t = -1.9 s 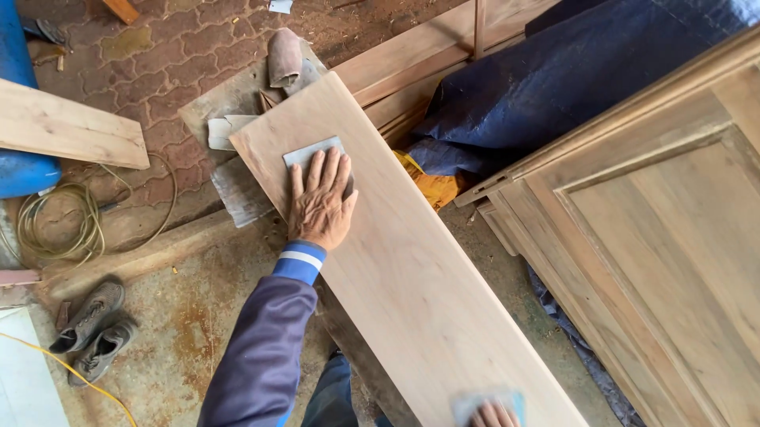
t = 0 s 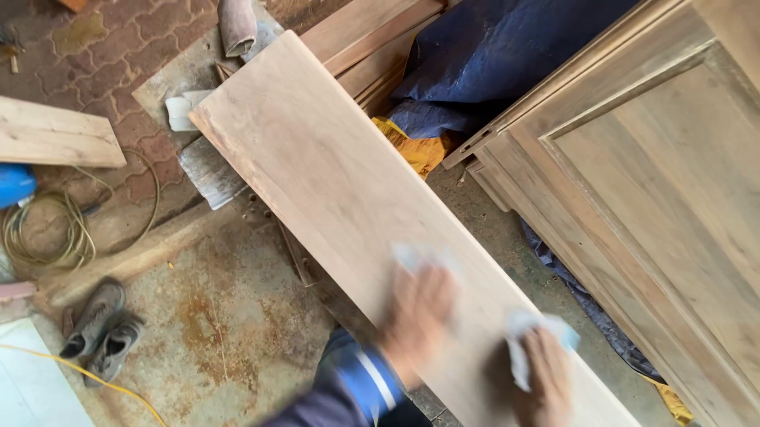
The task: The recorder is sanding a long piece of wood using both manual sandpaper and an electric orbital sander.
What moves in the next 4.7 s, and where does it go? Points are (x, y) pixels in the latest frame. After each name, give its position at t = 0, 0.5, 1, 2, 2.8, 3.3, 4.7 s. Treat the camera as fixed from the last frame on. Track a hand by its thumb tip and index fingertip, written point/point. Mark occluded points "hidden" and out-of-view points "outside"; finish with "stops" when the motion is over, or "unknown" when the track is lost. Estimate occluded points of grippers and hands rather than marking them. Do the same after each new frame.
small gray folded sandpaper: (425, 267) (312, 146) (356, 195) (289, 140) (289, 144) (287, 144) (226, 97)
gray and blue folded sandpaper: (538, 344) hidden hidden (396, 199) (447, 233) (357, 137) (357, 178)
left hand: (435, 305)/(432, 268) (372, 184)/(366, 150) (388, 223)/(390, 208) (326, 169)/(313, 132) (326, 169)/(311, 133) (324, 172)/(309, 134) (263, 126)/(250, 86)

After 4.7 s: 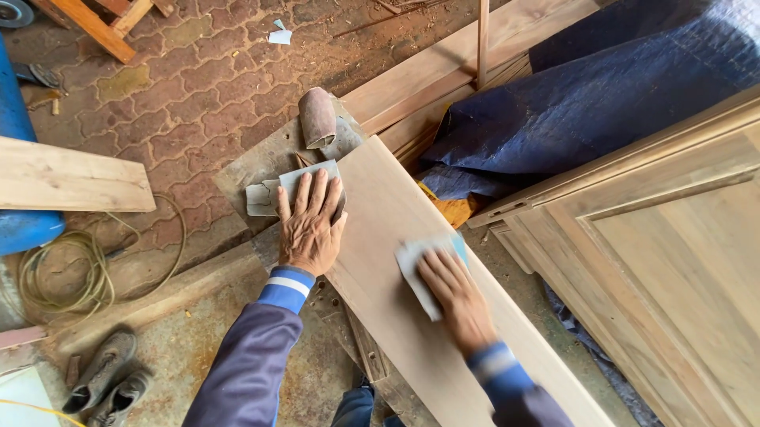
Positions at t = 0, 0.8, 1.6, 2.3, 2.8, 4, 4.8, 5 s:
small gray folded sandpaper: (311, 186) (314, 183) (313, 183) (314, 184) (311, 180) (316, 178) (374, 228) (375, 232)
gray and blue folded sandpaper: (431, 270) (481, 330) (423, 270) (377, 258) (405, 332) (500, 417) (468, 344) (464, 324)
left hand: (343, 215)/(336, 178) (345, 212)/(339, 176) (345, 212)/(339, 175) (343, 210)/(337, 174) (344, 208)/(338, 173) (347, 207)/(341, 172) (403, 269)/(400, 229) (404, 269)/(400, 230)
right hand: (432, 300)/(421, 260) (476, 343)/(468, 309) (423, 289)/(411, 260) (383, 286)/(368, 254) (406, 351)/(391, 322) outside/(484, 402) (462, 374)/(461, 337) (467, 355)/(460, 319)

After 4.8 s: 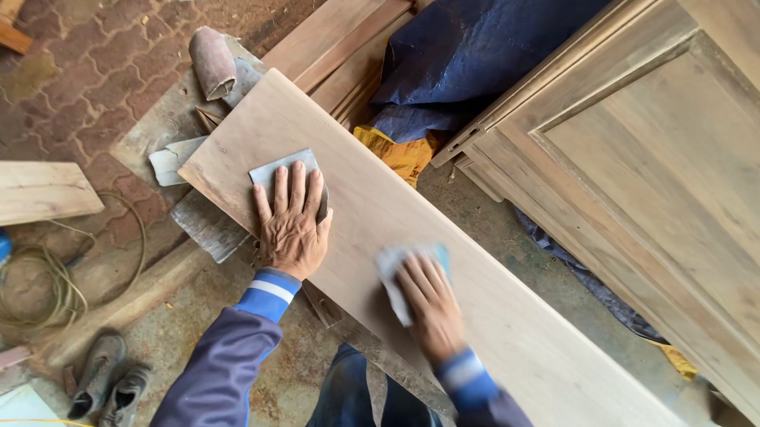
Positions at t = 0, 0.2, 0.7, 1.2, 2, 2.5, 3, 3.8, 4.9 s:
small gray folded sandpaper: (287, 177) (287, 180) (289, 180) (290, 185) (289, 188) outside (456, 313) stops
gray and blue folded sandpaper: (412, 278) (403, 258) (393, 262) (463, 315) (417, 250) outside (548, 395) outside outside
left hand: (330, 214)/(316, 172) (329, 215)/(315, 174) (330, 213)/(315, 173) (330, 213)/(317, 173) (329, 214)/(315, 176) outside (488, 329)/(473, 296) stops
right hand: (412, 307)/(403, 271) (412, 288)/(397, 254) (397, 294)/(386, 257) (449, 337)/(453, 303) (424, 288)/(419, 246) outside (555, 424)/(552, 392) outside outside

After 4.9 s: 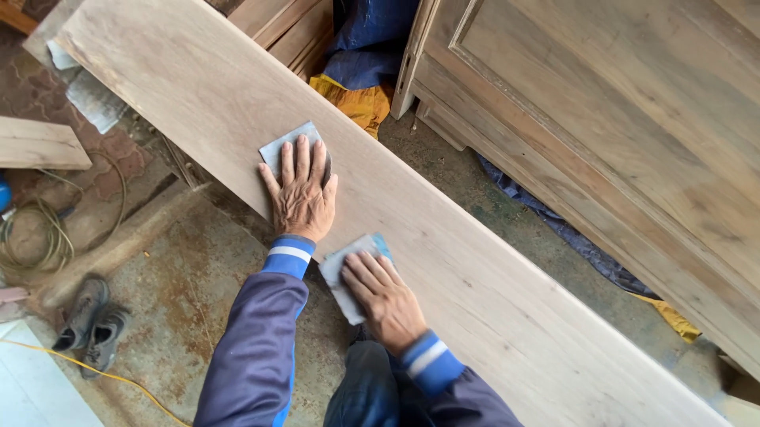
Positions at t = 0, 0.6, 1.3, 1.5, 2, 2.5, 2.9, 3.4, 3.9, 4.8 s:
small gray folded sandpaper: (293, 152) (293, 155) (363, 227) (347, 211) (349, 211) (349, 209) (348, 206) (591, 387) (352, 239) hidden
gray and blue folded sandpaper: (357, 272) (433, 323) (601, 425) (471, 368) (476, 305) (553, 349) (611, 389) outside outside outside
teal electric orbital sander: hidden outside outside outside outside outside outside outside outside (607, 420)
left hand: (334, 177)/(318, 141) (333, 179)/(318, 143) (404, 259)/(404, 229) (384, 230)/(368, 196) (388, 232)/(371, 197) (387, 231)/(371, 196) (385, 234)/(370, 197) (570, 417)/(614, 407) (384, 260)/(380, 230) unknown
right hand: (371, 306)/(354, 271) (440, 348)/(434, 321) outside/(598, 414) (480, 397)/(473, 361) (478, 337)/(477, 302) (536, 370)/(542, 339) (600, 410)/(611, 381) outside outside outside

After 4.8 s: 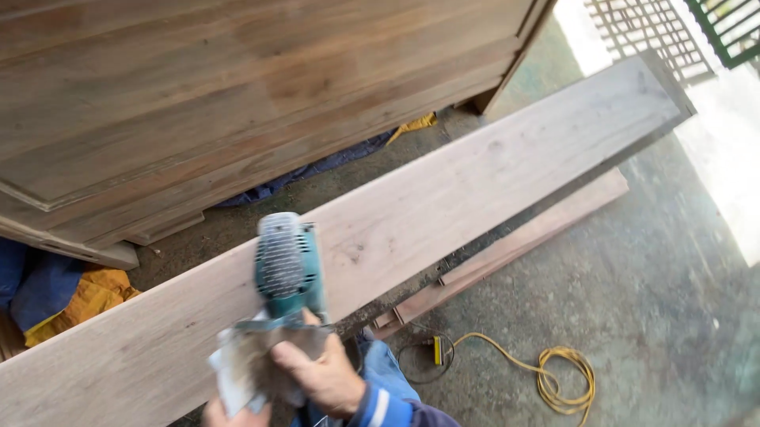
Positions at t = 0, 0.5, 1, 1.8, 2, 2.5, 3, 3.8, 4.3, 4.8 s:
small gray folded sandpaper: hidden hidden (328, 321) (287, 284) (289, 288) (283, 281) (280, 281) (434, 213) (296, 298) (291, 303)
gray and blue folded sandpaper: (280, 356) (222, 393) (471, 202) (449, 215) (371, 254) (413, 227) (420, 226) (512, 171) (457, 210) (309, 281)
teal electric orbital sander: (289, 273) (219, 313) (207, 321) stops
right hand: (277, 349)/(272, 316) (239, 395)/(230, 367) (485, 217)/(473, 197) (463, 221)/(442, 218) (390, 262)/(367, 258) (425, 237)/(406, 232) (432, 231)/(412, 231) (481, 207)/(467, 202) (472, 208)/(452, 213) (335, 307)/(306, 310)

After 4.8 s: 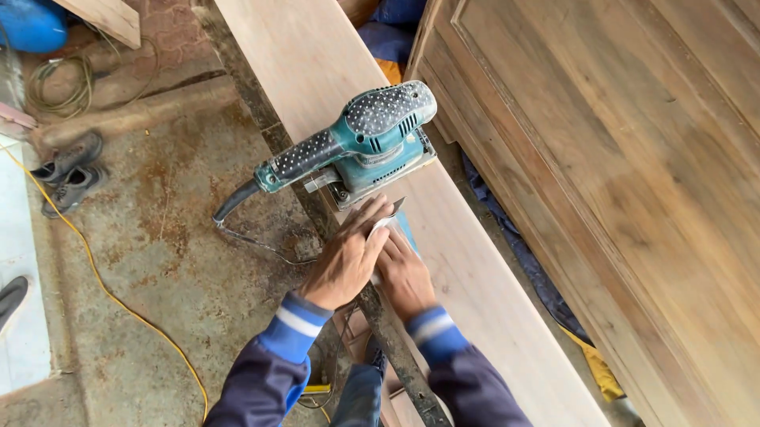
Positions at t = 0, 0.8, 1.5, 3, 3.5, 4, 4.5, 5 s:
small gray folded sandpaper: (382, 221) (337, 223) (328, 227) (383, 255) (385, 217) (471, 322) (406, 248) (404, 246)
gray and blue folded sandpaper: (400, 242) (408, 314) (361, 236) (478, 299) (470, 272) outside (556, 391) (431, 194)
left hand: (382, 231)/(386, 205) (338, 234)/(339, 207) (327, 237)/(329, 211) (412, 290)/(403, 246) (423, 248)/(409, 209) (481, 363)/(493, 345) (428, 282)/(432, 245) (429, 284)/(430, 246)
right hand: (373, 271)/(370, 241) (402, 331)/(397, 303) (348, 271)/(339, 240) (477, 314)/(473, 284) (475, 301)/(470, 268) outside (541, 405)/(551, 378) (440, 220)/(445, 185)

